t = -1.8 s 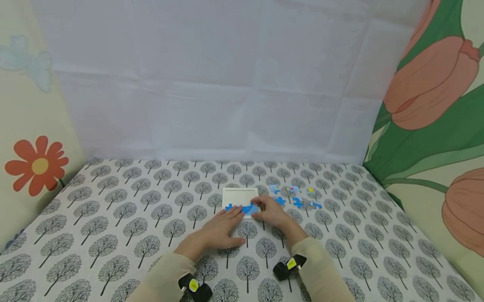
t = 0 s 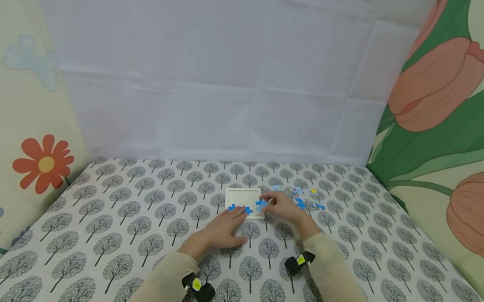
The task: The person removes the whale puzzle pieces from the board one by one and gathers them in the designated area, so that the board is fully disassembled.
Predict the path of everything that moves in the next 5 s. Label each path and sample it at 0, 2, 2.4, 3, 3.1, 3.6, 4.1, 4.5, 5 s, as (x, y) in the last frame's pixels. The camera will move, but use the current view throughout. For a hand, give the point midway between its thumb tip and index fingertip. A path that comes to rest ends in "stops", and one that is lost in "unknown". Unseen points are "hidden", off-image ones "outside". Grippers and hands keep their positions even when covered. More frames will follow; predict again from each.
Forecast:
light blue corner puzzle piece: (262, 204) (325, 208) (329, 212) (328, 218) stops
right hand: (244, 202) (307, 205) (310, 209) (310, 214) (309, 214) stops

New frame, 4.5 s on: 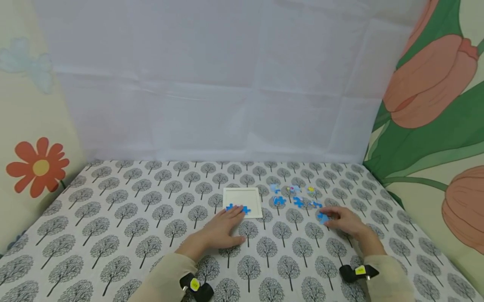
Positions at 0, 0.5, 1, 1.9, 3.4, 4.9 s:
right hand: (304, 214) (304, 214) (304, 213) (292, 198) (230, 206) (228, 208)

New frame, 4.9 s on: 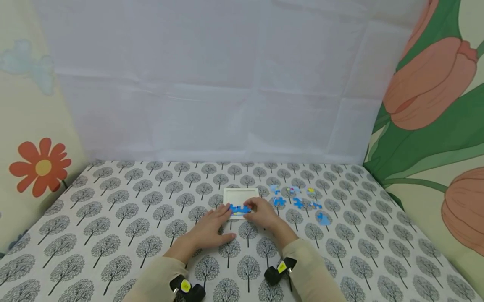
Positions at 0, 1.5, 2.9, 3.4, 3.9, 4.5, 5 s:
blue edge puzzle piece: (243, 211) (261, 202) (305, 209) (305, 214) stops
right hand: (228, 208) (246, 201) (290, 209) (289, 213) stops

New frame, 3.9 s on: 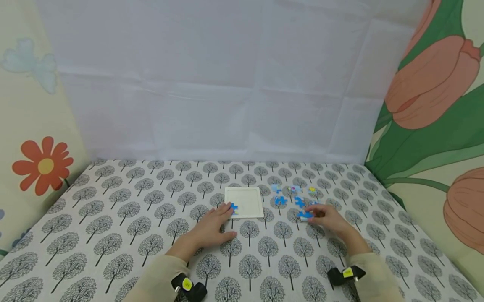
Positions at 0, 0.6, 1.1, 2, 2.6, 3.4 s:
right hand: (289, 214) (289, 215) (289, 215) (289, 205) (265, 200) (223, 205)

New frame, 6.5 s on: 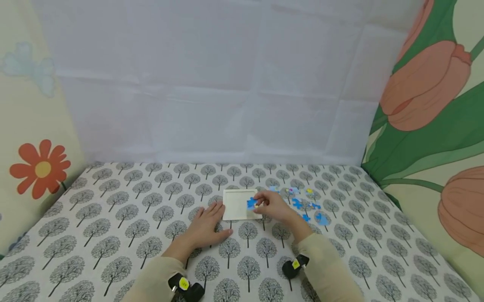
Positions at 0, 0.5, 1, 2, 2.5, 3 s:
blue corner puzzle piece: (252, 204) (265, 206) (277, 206) (282, 214) stops
right hand: (237, 204) (250, 205) (263, 208) (267, 214) stops

